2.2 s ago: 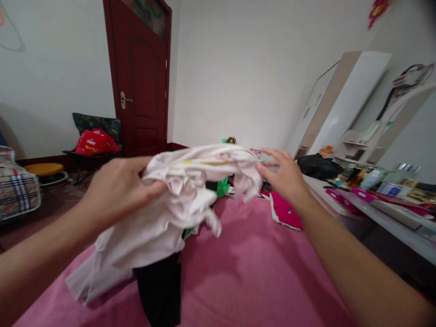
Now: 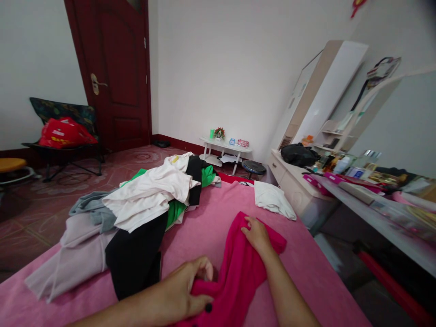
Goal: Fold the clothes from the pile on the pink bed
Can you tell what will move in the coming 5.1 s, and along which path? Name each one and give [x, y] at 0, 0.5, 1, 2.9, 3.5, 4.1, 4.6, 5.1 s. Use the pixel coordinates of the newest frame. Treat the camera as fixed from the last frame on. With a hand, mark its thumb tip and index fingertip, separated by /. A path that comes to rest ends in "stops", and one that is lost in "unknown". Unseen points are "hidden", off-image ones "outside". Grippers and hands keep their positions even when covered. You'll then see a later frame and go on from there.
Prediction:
black top with white collar: [140, 247] [140, 247] [140, 247] [140, 247] [140, 247] [126, 208] [102, 245] [102, 245]
magenta top with black buttons: [238, 268] [230, 202] [224, 256] [225, 267] [213, 275] [213, 273] [223, 263] [132, 233]
left hand: [206, 301]/[208, 286] [163, 208]/[166, 204] [188, 278]/[194, 279] [177, 315]/[172, 288] [126, 281]/[169, 249] [59, 253]/[68, 264] outside/[199, 266] [31, 178]/[66, 182]

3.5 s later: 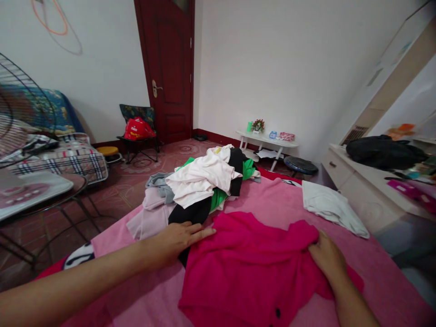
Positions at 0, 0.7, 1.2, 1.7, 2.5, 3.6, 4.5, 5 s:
black top with white collar: [193, 213] [187, 188] [187, 227] stops
magenta top with black buttons: [252, 268] [253, 266] [271, 260] [199, 205] [194, 164] [202, 168] stops
plain white shirt: [330, 207] [330, 207] [330, 207] [327, 204] [323, 202] [243, 239] [289, 267] [274, 201]
left hand: [182, 246]/[215, 231] [145, 212]/[149, 221] [219, 299]/[242, 254] [138, 156]/[153, 161] [217, 176]/[215, 159] [224, 198]/[233, 187] [270, 298]/[289, 249] [237, 192]/[244, 183]
right hand: [306, 237]/[306, 235] [302, 250]/[301, 224] [318, 265]/[293, 231] [300, 195]/[292, 165] [338, 212]/[350, 210] [262, 241]/[254, 224] unknown

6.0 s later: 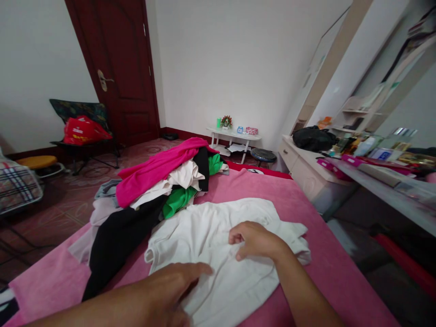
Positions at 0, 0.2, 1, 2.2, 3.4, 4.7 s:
plain white shirt: [225, 254] [225, 256] [250, 214] [246, 222] stops
left hand: outside/[210, 270] outside/[195, 263] [183, 145]/[180, 138] [253, 231]/[253, 218] [251, 235]/[252, 219] [251, 231]/[252, 218]
right hand: [242, 256]/[230, 246] [243, 241]/[241, 239] [353, 192]/[372, 188] [290, 214]/[288, 214] stops

